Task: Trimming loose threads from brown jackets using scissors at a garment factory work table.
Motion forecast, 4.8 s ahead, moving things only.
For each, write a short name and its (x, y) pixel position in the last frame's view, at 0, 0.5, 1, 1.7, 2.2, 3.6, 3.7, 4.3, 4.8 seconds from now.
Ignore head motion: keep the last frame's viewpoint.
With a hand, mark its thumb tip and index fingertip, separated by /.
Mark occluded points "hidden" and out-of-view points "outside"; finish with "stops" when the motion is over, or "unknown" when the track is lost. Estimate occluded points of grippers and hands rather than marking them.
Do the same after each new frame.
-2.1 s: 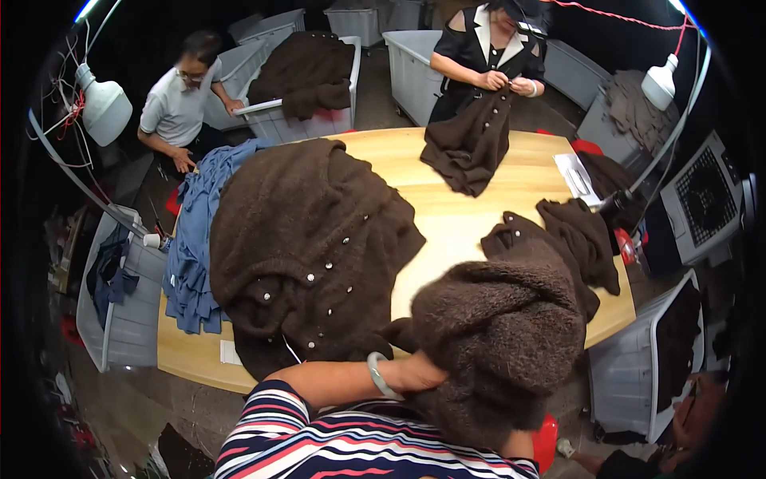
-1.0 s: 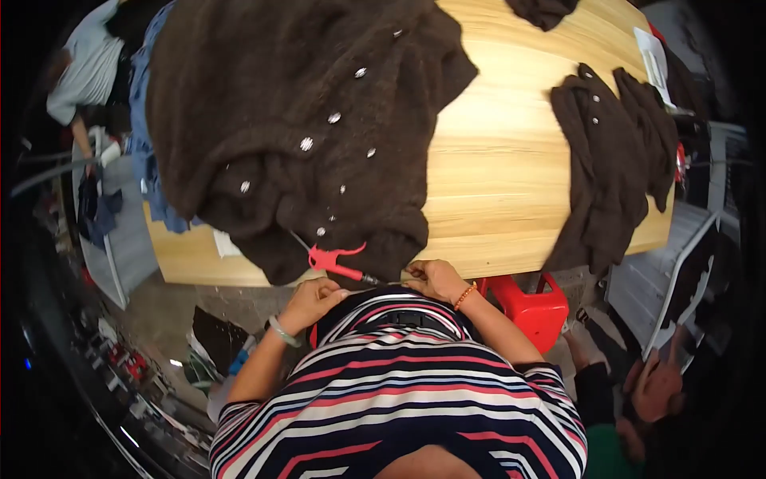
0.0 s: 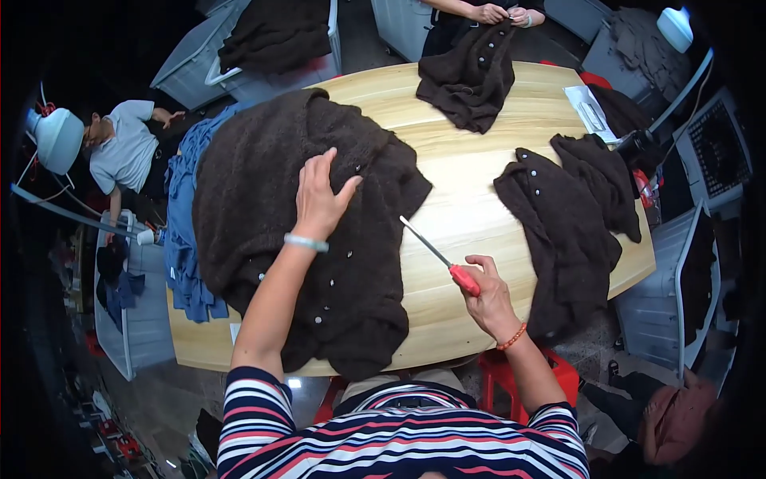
red air blow gun with metal nozzle: (460, 275) (392, 251) (373, 267) (356, 282) (313, 224) (401, 254) (410, 256) (417, 265) (445, 251)
brown knit jacket with buttons: (299, 204) (302, 189) (298, 191) (284, 200) (260, 205) (226, 158) (241, 141) (215, 144) (313, 227)
left hand: (356, 184)/(340, 162) (358, 184)/(354, 183) (339, 214)/(333, 202) (279, 263)/(274, 238) (319, 267)/(299, 251) (151, 190)/(143, 190) (220, 205)/(192, 187) (160, 122)/(168, 116) (244, 289)/(244, 281)
right hand: (463, 284)/(458, 269) (414, 276)/(424, 272) (401, 299)/(409, 293) (398, 302)/(391, 289) (334, 251)/(332, 232) (420, 268)/(423, 263) (428, 273)/(430, 267) (424, 278)/(428, 271) (442, 262)/(447, 257)

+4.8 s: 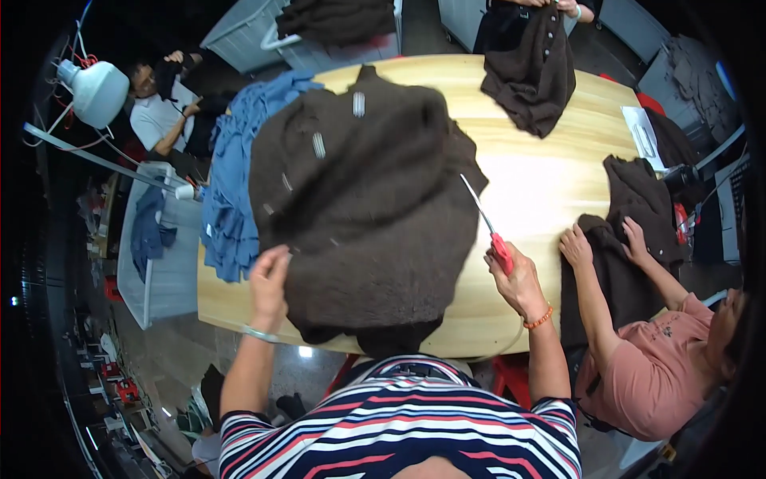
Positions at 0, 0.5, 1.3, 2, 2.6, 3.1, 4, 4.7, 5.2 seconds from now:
red air blow gun with metal nozzle: (499, 249) (435, 224) (484, 156) (389, 279) (345, 278) (372, 298) (424, 312) (432, 309) (382, 311)
brown knit jacket with buttons: (365, 204) (379, 231) (376, 190) (370, 198) (366, 197) (395, 205) (376, 199) (373, 204) (363, 202)
left hand: (285, 256)/(286, 248) (298, 262)/(298, 261) (347, 231)/(350, 205) (348, 214)/(345, 220) (299, 226)/(292, 225) (333, 221)/(328, 218) (366, 230)/(373, 231) (332, 262)/(336, 239) (326, 241)/(323, 241)
right hand: (488, 259)/(494, 255) (433, 245)/(442, 216) (476, 169)/(482, 154) (394, 292)/(402, 277) (361, 296)/(370, 287) (382, 318)/(386, 294) (423, 324)/(432, 311) (433, 322)/(430, 299) (392, 327)/(391, 304)

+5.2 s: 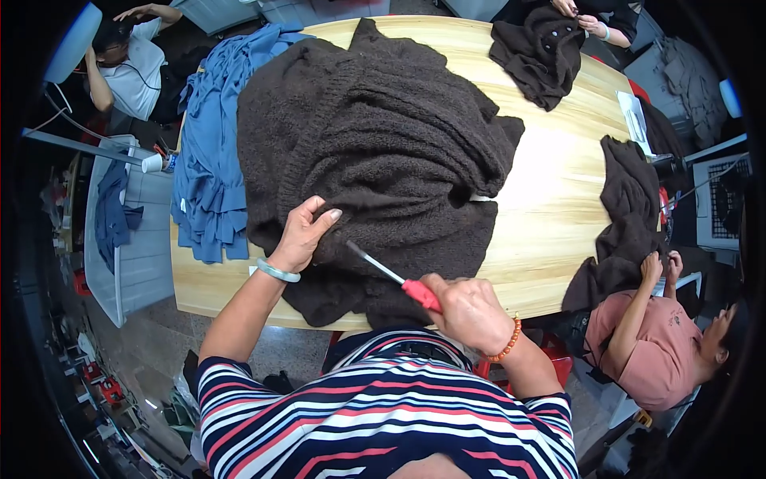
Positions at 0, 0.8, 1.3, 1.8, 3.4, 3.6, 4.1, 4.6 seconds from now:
red air blow gun with metal nozzle: (416, 291) (395, 310) (399, 313) (461, 284) (386, 150) (385, 153) (397, 173) (402, 191)
brown knit jacket with buttons: (383, 168) (380, 178) (394, 163) (450, 167) (366, 126) (367, 127) (364, 127) (365, 137)
left hand: (340, 214)/(337, 214) (310, 213)/(316, 212) (334, 201)/(331, 193) (551, 163)/(555, 148) (327, 134)/(327, 125) (328, 137)/(328, 126) (330, 137)/(330, 131) (334, 164)/(326, 173)
right hand: (429, 308)/(427, 283) (409, 324)/(403, 301) (411, 324)/(413, 304) (472, 296)/(470, 273) (391, 168)/(396, 150) (391, 169)/(398, 156) (400, 188)/(402, 173) (407, 209)/(408, 189)

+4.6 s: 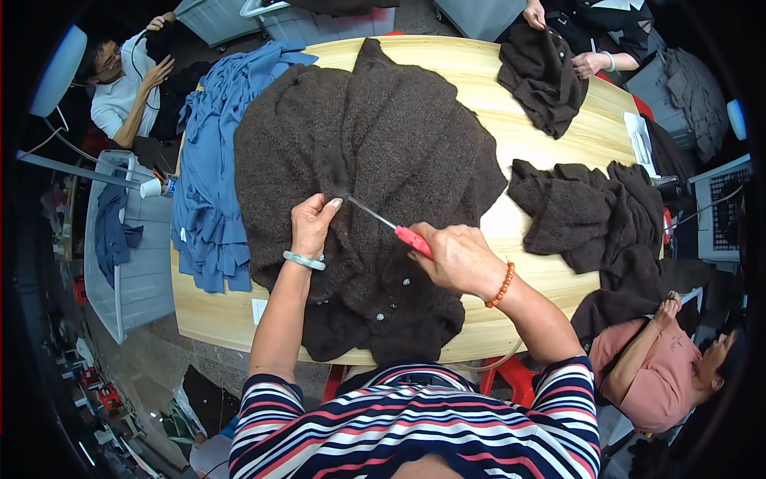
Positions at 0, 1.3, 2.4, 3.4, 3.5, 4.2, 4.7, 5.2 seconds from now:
red air blow gun with metal nozzle: (409, 237) (408, 293) (435, 293) (398, 293) (390, 297) (394, 266) (366, 254) (365, 265)
brown knit jacket with buttons: (371, 174) (370, 185) (372, 187) (361, 186) (359, 186) (351, 181) (344, 176) (346, 172)
left hand: (339, 202)/(331, 212) (329, 235)/(334, 228) (344, 242)/(344, 244) (305, 238)/(303, 231) (300, 247)/(297, 238) (290, 208)/(292, 203) (272, 233)/(264, 221) (261, 222)/(250, 209)
right hand: (414, 257)/(415, 235) (419, 309)/(427, 295) (441, 308)/(440, 288) (408, 309)/(403, 286) (402, 311)/(403, 292) (397, 283)/(397, 263) (376, 274)/(374, 252) (374, 280)/(373, 262)

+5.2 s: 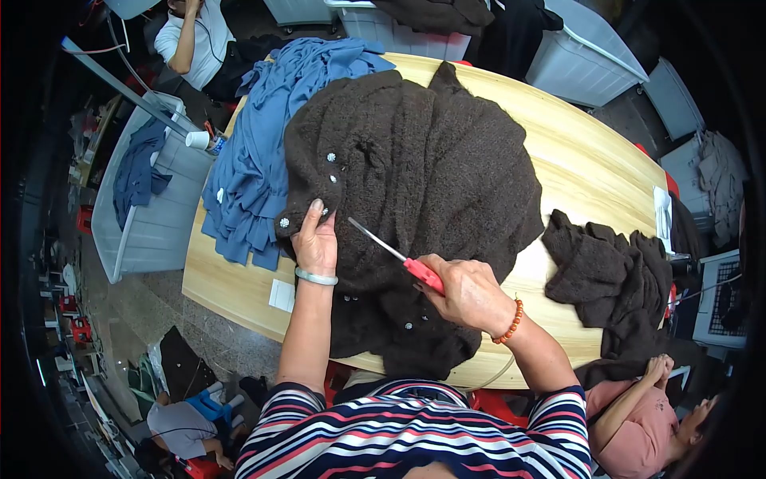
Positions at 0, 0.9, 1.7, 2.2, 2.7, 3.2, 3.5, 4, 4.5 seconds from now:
red air blow gun with metal nozzle: (419, 271) (427, 265) (437, 268) (428, 251) (437, 267) (451, 278) (448, 295) (458, 288) (447, 291)
left hand: (317, 204)/(308, 189) (336, 199)/(337, 200) (319, 187)/(314, 181) (334, 209)/(317, 180) (341, 215)/(337, 198) (366, 220)/(360, 199) (355, 224)/(359, 207) (386, 231)/(402, 231) (408, 239)/(397, 257)
right hand: (425, 287)/(426, 270) (433, 284)/(435, 265) (439, 281)/(442, 265) (433, 267)/(436, 248) (443, 283)/(450, 271) (451, 295)/(453, 278) (454, 306)/(458, 291) stops

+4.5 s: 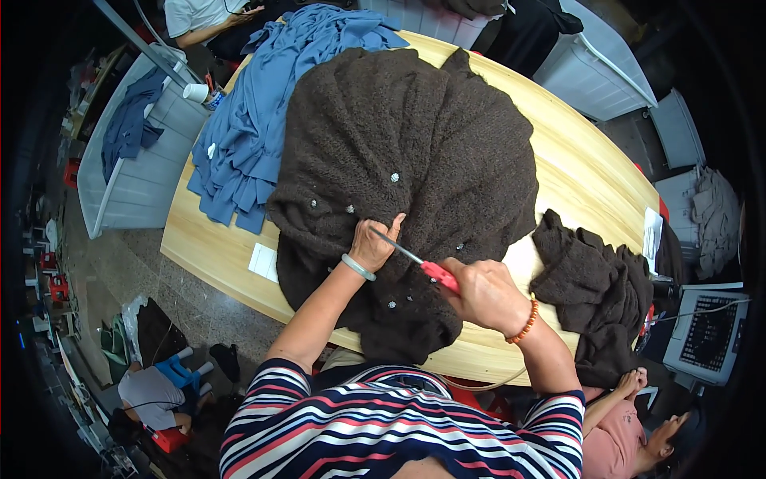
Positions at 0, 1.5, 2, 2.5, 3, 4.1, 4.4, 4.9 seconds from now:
red air blow gun with metal nozzle: (437, 273) (441, 295) (419, 215) (505, 302) (547, 349) (496, 327) (464, 350) (492, 353)
brown knit jacket with buttons: (405, 162) (402, 166) (442, 147) (632, 239) (593, 280) stops
brown knit jacket with buttons: hidden hidden (411, 192) (411, 192) (411, 192) (411, 192) (408, 200) (412, 208)
left hand: (401, 216)/(387, 234) (287, 225)/(283, 231) (514, 245)/(526, 219) (642, 352)/(640, 340) (455, 248)/(454, 220) (391, 283)/(389, 262) (406, 280)/(406, 276) (420, 287)/(420, 281)
right hand: (447, 290)/(448, 272) (447, 309)/(448, 290) (425, 235)/(434, 224) (664, 311)/(665, 299) (541, 357)/(551, 337) (493, 338)/(497, 319) (475, 358)/(478, 344) (496, 361)/(497, 345)

